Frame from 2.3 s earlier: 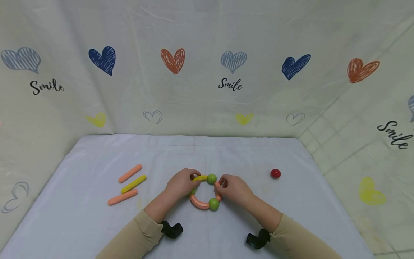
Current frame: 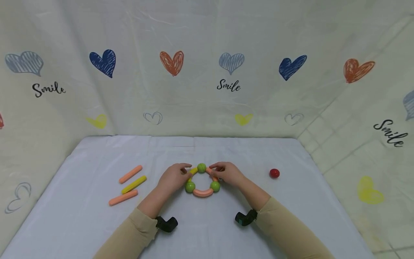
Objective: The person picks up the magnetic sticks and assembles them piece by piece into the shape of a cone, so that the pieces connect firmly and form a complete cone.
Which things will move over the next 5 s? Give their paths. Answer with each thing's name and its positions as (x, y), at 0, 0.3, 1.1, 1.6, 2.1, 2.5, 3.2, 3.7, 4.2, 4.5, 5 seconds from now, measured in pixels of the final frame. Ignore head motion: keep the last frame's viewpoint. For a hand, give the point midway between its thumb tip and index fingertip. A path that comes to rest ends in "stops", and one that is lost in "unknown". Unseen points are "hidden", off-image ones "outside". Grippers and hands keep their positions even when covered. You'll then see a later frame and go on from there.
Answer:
straight pink magnetic stick: (124, 197) (124, 197) (127, 196) (129, 195) (130, 195) (132, 193) (152, 172) (182, 159) (197, 157) (202, 156) (203, 158)
left hand: (197, 171) (185, 171) (143, 190) (139, 196) (138, 197) (143, 192) (164, 169) (189, 155) (204, 153) (209, 153) (210, 154)

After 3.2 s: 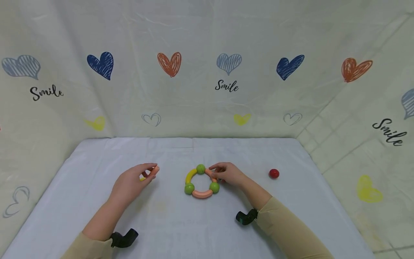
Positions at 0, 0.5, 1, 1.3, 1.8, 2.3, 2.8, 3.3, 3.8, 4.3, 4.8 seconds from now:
straight pink magnetic stick: (151, 174) (181, 160) (196, 158) (201, 157) stops
left hand: (163, 171) (188, 157) (203, 154) (208, 154) (209, 155) (205, 153) (187, 159) (155, 174) (146, 180) (145, 183) (151, 180)

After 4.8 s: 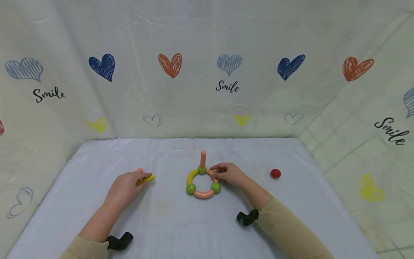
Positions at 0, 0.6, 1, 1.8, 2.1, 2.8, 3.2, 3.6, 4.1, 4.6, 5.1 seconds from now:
straight pink magnetic stick: (203, 159) (203, 159) (203, 159) (203, 159) (203, 159) (203, 159) (203, 159) (207, 159) (212, 160) stops
straight yellow magnetic stick: (146, 180) (175, 179) (189, 175) (193, 177) (192, 178) (192, 178) (192, 178) (192, 176) (191, 167) (190, 159) (191, 157)
left hand: (153, 180) (184, 178) (196, 174) (198, 176) (196, 176) (191, 192) (194, 193) (194, 189) (191, 179) (190, 169) (189, 166)

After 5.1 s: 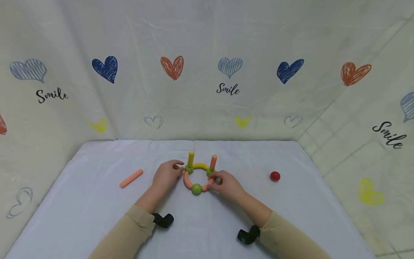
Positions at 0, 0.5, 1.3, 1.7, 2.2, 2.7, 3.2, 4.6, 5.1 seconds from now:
straight pink magnetic stick: (131, 178) (131, 178) (134, 176) (136, 175) (137, 171) (149, 174) (176, 176) (198, 176) (198, 176)
left hand: (189, 168) (174, 166) (145, 169) (146, 172) (147, 167) (161, 170) (182, 172) (205, 170) (199, 169)

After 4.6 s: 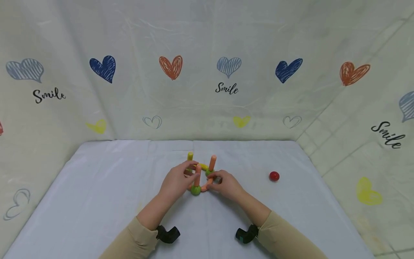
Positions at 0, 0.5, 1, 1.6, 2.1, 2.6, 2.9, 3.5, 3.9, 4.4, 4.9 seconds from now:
red magnetic ball: (274, 176) (274, 176) (274, 176) (274, 176) (274, 176) (274, 176) (274, 176) (274, 176) (272, 178) (272, 179) (262, 173)
left hand: (204, 171) (198, 169) (191, 175) (191, 179) stops
right hand: (212, 183) (212, 183) (212, 183) (215, 183) (222, 179) (252, 171) (272, 171) (282, 170) (279, 174) (276, 179) (267, 172)

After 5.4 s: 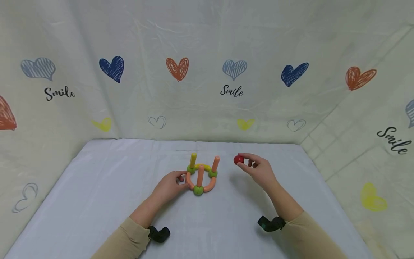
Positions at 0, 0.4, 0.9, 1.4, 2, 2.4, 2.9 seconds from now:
red magnetic ball: (239, 160) (221, 153) (218, 154) (218, 154) (217, 153) (213, 154) (203, 154)
left hand: (195, 180) (195, 180) (195, 180) (193, 179) (193, 166) (199, 161) (202, 162)
right hand: (243, 160) (226, 153) (222, 154) (223, 154) (221, 154) (217, 154) (207, 155)

